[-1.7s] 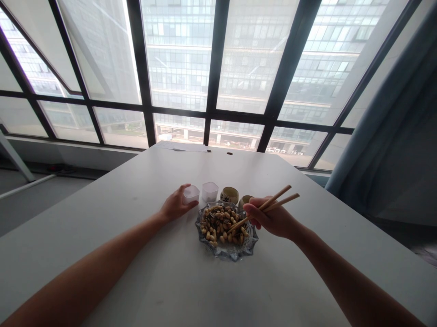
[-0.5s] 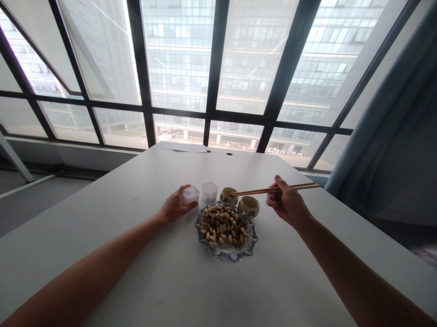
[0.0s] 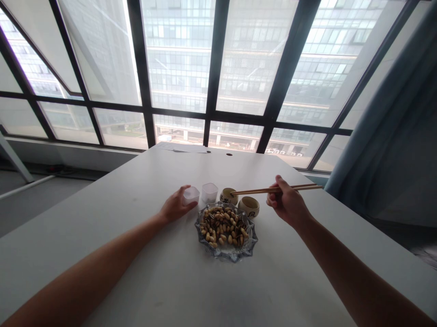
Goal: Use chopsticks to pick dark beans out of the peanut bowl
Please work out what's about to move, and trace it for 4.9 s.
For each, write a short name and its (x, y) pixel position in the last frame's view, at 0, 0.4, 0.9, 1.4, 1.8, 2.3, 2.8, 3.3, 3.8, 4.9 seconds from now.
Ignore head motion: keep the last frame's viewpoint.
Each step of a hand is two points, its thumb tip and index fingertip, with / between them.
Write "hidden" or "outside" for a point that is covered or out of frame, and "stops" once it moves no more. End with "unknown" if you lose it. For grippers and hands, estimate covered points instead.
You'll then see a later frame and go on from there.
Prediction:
pair of wooden chopsticks: (277, 190) (285, 189) (286, 189) (283, 189) (232, 186) (235, 191) (240, 187) (236, 182) (237, 187) (246, 196)
right hand: (274, 172)/(274, 187) (282, 173)/(272, 189) (284, 172)/(274, 188) (282, 172)/(271, 188) (220, 177)/(220, 191) (225, 183)/(223, 194) (229, 177)/(232, 193) (222, 175)/(230, 191) (225, 178)/(233, 194) (235, 188)/(240, 202)

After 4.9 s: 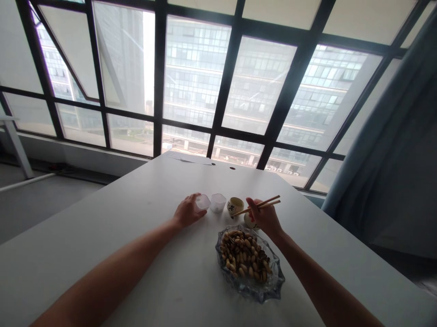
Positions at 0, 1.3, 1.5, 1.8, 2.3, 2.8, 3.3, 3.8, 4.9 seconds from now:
pair of wooden chopsticks: (256, 207) (246, 197) (264, 210) (263, 215) (254, 214) (270, 211) (268, 212) stops
right hand: (247, 199)/(250, 212) (241, 188)/(238, 202) (255, 194)/(255, 213) (251, 204)/(252, 221) (244, 207)/(245, 221) (258, 202)/(257, 216) (257, 205)/(258, 219) (254, 213)/(260, 224) (255, 210)/(259, 222)

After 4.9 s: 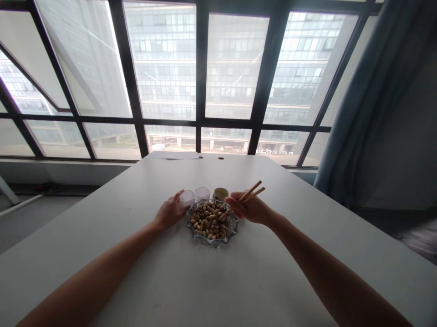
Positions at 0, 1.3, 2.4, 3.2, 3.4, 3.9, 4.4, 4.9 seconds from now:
pair of wooden chopsticks: (241, 202) (256, 185) (257, 199) (261, 186) (259, 187) (260, 185) (270, 182) (237, 185)
translucent hexagonal plastic cup: (187, 199) (187, 200) (186, 198) (182, 197) stops
left hand: (188, 206)/(184, 190) (188, 207)/(185, 191) (189, 206)/(183, 189) (186, 204)/(179, 190) (184, 203)/(175, 189) (196, 194)/(191, 182) (207, 194)/(208, 177) (211, 196)/(209, 177)
right hand: (226, 200)/(236, 211) (253, 168)/(249, 185) (240, 190)/(244, 202) (252, 172)/(246, 188) (252, 172)/(246, 187) (253, 172)/(247, 187) (262, 168)/(254, 182) (226, 178)/(227, 189)

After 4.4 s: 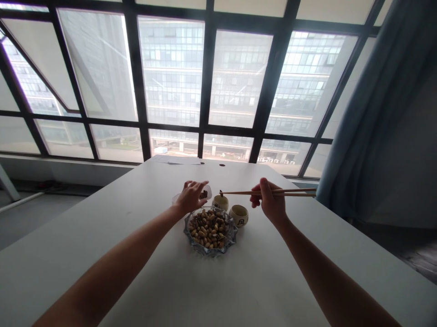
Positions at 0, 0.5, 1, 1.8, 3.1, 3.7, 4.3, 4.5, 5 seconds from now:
pair of wooden chopsticks: (269, 193) (236, 193) (232, 211) (227, 205) (230, 211) (229, 212) (234, 205) stops
left hand: (206, 201)/(209, 183) (211, 202)/(209, 183) (206, 198)/(202, 186) (185, 205)/(178, 193) unknown
right hand: (262, 178)/(254, 192) (227, 185)/(227, 197) (218, 203)/(230, 217) (214, 199)/(222, 209) (249, 169)/(234, 192) (240, 176)/(241, 198) (239, 173)/(240, 195) (234, 176)/(242, 194) (239, 175)/(243, 194)

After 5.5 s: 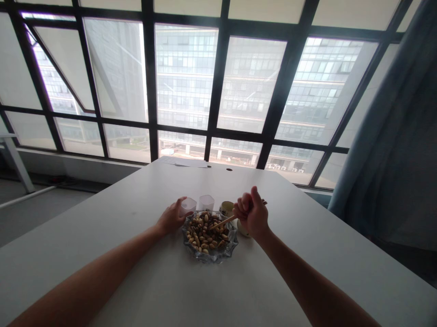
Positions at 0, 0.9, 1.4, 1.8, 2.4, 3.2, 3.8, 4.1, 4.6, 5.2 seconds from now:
pair of wooden chopsticks: (238, 215) (247, 219) (242, 215) (237, 224) (241, 214) (242, 217) (233, 222) (237, 223) (238, 218) (242, 218)
right hand: (254, 186)/(248, 210) (246, 182)/(252, 207) (260, 182)/(253, 207) (247, 184)/(247, 210) (259, 183)/(251, 207) (265, 178)/(252, 205) (256, 187)/(253, 210) (256, 183)/(254, 206) (260, 183)/(254, 206) (258, 178)/(252, 203)

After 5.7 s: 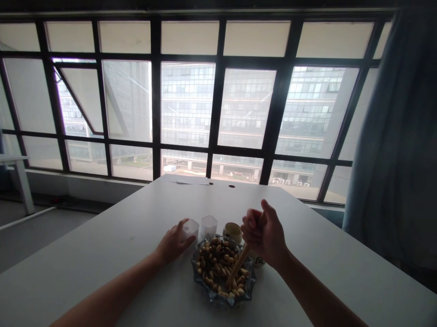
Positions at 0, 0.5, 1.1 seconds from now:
right hand: (260, 200)/(256, 227) (256, 201)/(252, 229) (246, 207)/(247, 230)

